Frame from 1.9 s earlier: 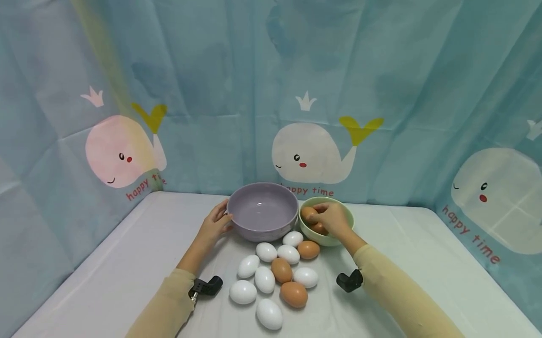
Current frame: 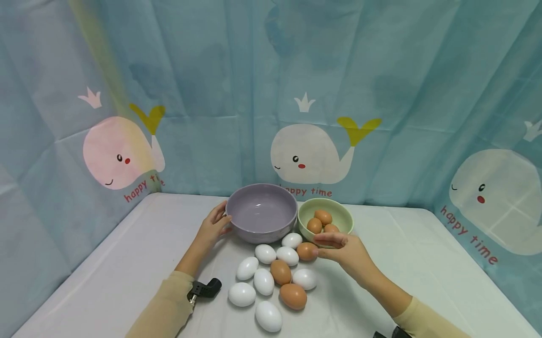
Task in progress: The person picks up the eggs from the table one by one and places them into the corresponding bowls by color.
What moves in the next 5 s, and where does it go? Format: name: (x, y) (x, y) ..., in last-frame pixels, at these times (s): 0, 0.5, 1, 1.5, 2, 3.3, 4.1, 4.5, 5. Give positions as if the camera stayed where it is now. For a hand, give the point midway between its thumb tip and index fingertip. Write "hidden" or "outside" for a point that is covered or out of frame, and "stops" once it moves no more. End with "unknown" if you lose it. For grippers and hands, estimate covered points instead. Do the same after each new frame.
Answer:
white egg: (305, 279) (305, 279) (305, 279) (305, 279) (305, 278) (294, 242) (270, 212) (265, 206) (262, 211)
right hand: (310, 245) (308, 257) (305, 267) (303, 272) (300, 277) (289, 239) (265, 210) (259, 204) (255, 210)

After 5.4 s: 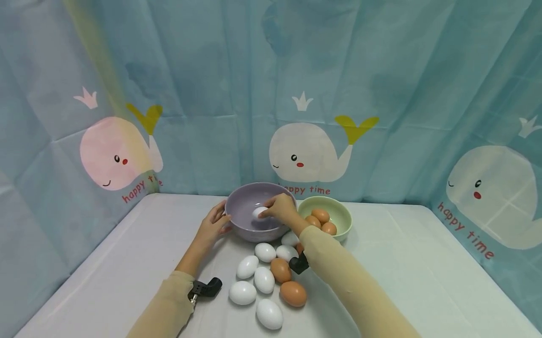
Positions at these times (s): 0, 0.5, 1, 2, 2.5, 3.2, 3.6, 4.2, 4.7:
right hand: (254, 213) (255, 217) (255, 219) (255, 210) (264, 236) (273, 276) (273, 290) (263, 313) (259, 318)

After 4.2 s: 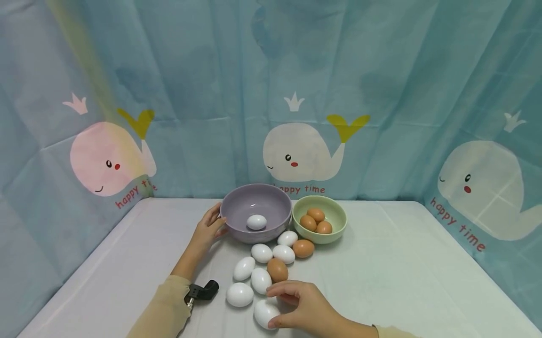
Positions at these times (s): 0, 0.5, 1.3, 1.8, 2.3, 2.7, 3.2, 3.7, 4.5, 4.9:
white egg: (267, 315) (267, 315) (266, 315) (266, 317) (264, 294) (263, 278) (267, 240) (266, 219) (264, 200) (265, 200)
right hand: (260, 314) (257, 319) (256, 320) (256, 324) (254, 296) (254, 280) (258, 240) (259, 217) (257, 199) (258, 200)

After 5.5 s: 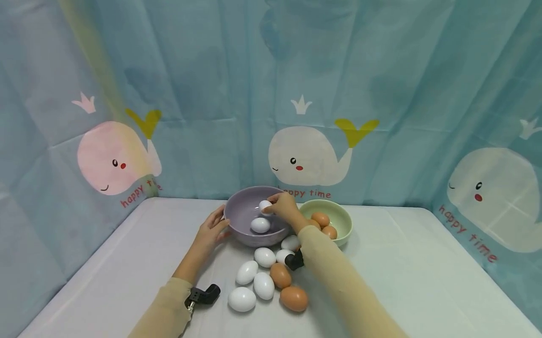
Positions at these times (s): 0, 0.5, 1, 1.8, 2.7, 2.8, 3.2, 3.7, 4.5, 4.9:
white egg: (266, 207) (264, 211) (264, 214) (265, 217) stops
right hand: (259, 207) (257, 213) (256, 217) (256, 213) (280, 237) (283, 244) (291, 270) (293, 286) (290, 301) (290, 300)

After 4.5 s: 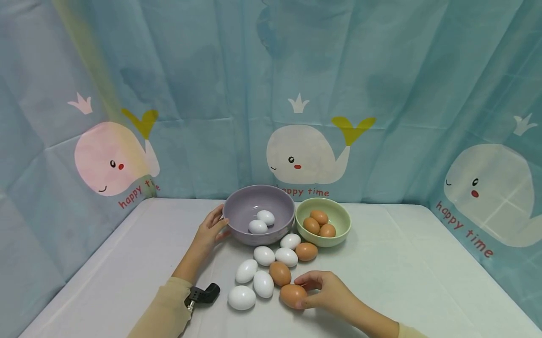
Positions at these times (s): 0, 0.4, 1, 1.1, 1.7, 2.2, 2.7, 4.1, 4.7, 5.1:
brown egg: (293, 297) (294, 296) (303, 258) (305, 253) (311, 223) (313, 210) (313, 209) (310, 214) (311, 218) (313, 218)
right hand: (290, 299) (289, 298) (300, 257) (301, 252) (308, 222) (310, 207) (308, 206) (304, 212) (306, 214) (304, 209)

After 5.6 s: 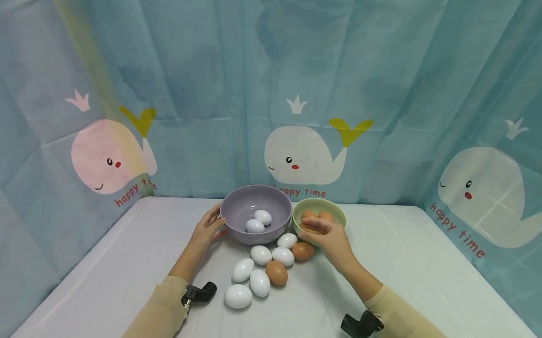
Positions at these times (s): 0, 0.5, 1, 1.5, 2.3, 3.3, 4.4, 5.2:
brown egg: (276, 273) (276, 273) (276, 273) (276, 273) (276, 273) (275, 272) (301, 227) (306, 215)
right hand: (295, 228) (288, 247) (281, 258) (276, 268) (274, 275) (270, 275) (299, 225) (302, 215)

